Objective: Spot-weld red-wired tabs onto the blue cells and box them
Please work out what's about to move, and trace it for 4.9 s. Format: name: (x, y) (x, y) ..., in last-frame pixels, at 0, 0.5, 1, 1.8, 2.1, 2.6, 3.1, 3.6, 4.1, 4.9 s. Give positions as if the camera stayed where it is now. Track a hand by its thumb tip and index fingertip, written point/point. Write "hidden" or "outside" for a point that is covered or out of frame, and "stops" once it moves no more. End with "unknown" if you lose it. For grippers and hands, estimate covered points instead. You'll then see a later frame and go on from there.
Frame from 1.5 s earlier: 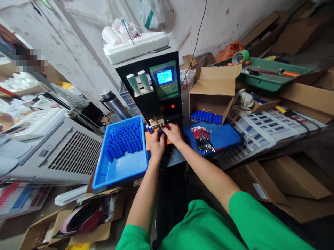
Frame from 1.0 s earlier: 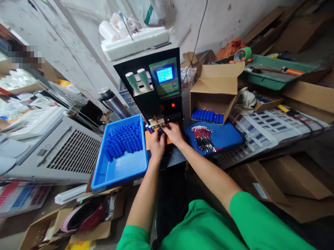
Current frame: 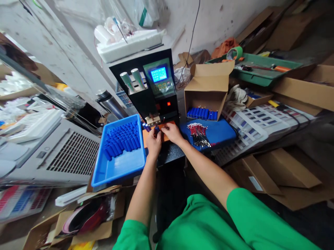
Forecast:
blue cylindrical battery cell: (156, 131) (159, 130) (159, 130) (162, 134) (156, 132) (156, 129) stops
left hand: (160, 131)/(160, 131) (156, 137)/(157, 137) (160, 137)/(161, 138) (164, 137)/(163, 129) (159, 134)/(156, 129) (160, 130)/(159, 128) stops

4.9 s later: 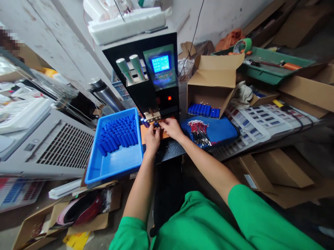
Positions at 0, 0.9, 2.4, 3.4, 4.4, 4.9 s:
blue cylindrical battery cell: (156, 126) (179, 111) hidden hidden hidden hidden
red wire with metal tab: hidden hidden hidden hidden (200, 110) (188, 119)
left hand: (159, 127)/(159, 124) (162, 127)/(161, 123) (163, 127)/(161, 124) (162, 128)/(161, 125) (162, 128)/(161, 125) (187, 127)/(185, 122)
right hand: (158, 122)/(162, 125) (177, 111)/(177, 108) (208, 117)/(208, 121) (208, 116)/(208, 119) (200, 108)/(205, 111) (185, 112)/(191, 117)

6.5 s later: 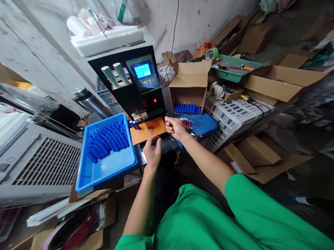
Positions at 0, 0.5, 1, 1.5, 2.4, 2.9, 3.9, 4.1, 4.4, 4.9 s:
red wire with metal tab: (165, 122) (158, 134) (151, 138) (157, 133) (153, 125) (148, 123) stops
left hand: (159, 139)/(157, 136) (158, 139)/(158, 137) (152, 138)/(152, 143) (134, 132)/(130, 128) (149, 129)/(148, 127) (148, 128)/(146, 124) stops
right hand: (163, 116)/(168, 122) (155, 123)/(160, 130) (150, 136)/(153, 138) (152, 134)/(157, 136) (153, 124)/(156, 125) (146, 122)/(146, 124) stops

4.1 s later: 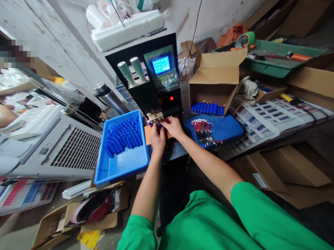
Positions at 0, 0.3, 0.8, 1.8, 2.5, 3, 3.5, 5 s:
red wire with metal tab: (161, 122) (162, 122) (161, 122) (162, 123) (165, 124) (166, 124) (165, 123) (167, 127)
left hand: (163, 126)/(161, 123) (163, 126)/(160, 122) (163, 126)/(161, 123) (163, 126)/(160, 122) (158, 135)/(157, 132) (165, 140)/(164, 141) (165, 136)/(164, 140) (165, 130)/(162, 125)
right hand: (159, 120)/(161, 123) (159, 120)/(161, 123) (159, 120)/(161, 123) (161, 122)/(162, 124) (163, 124)/(167, 128) (163, 124)/(168, 128) stops

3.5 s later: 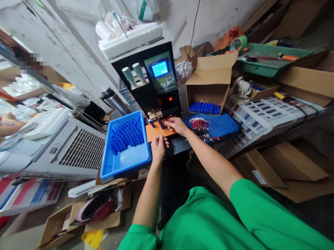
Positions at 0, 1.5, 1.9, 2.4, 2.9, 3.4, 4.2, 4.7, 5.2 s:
left hand: (164, 133)/(163, 137) (164, 128)/(161, 124) (164, 125)/(162, 125) (165, 125)/(161, 122) (163, 126)/(161, 121) (162, 126)/(161, 120) (162, 126)/(160, 121) (162, 126)/(161, 121) (164, 124)/(163, 122)
right hand: (163, 122)/(168, 126) (164, 122)/(169, 125) (164, 119)/(169, 122) (163, 118)/(168, 122) (159, 118)/(163, 121) (160, 118)/(162, 122) (160, 119)/(162, 122) (160, 119)/(162, 122) (164, 121)/(163, 118)

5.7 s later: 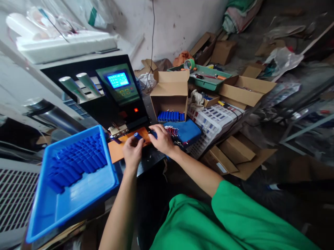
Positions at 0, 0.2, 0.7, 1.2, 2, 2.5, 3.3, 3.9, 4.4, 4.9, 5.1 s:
blue cylindrical battery cell: (138, 137) (144, 134) (154, 135) (163, 130) (181, 116) (180, 116) hidden hidden hidden hidden hidden
left hand: (143, 138)/(140, 138) (150, 134)/(145, 135) (154, 137)/(151, 136) (160, 142)/(159, 139) (150, 153)/(149, 152) (150, 153)/(150, 153) (142, 163)/(140, 161) (144, 164)/(147, 162) (141, 165)/(142, 163) (147, 165)/(148, 166) (145, 165)/(145, 168)
right hand: (149, 134)/(145, 128) (153, 140)/(151, 136) (160, 137)/(157, 134) (167, 129)/(166, 128) (179, 119)/(179, 115) (182, 120)/(179, 114) (154, 155)/(152, 154) (146, 165)/(149, 166) (145, 157)/(148, 157) (145, 158)/(147, 159) (143, 163)/(145, 162)

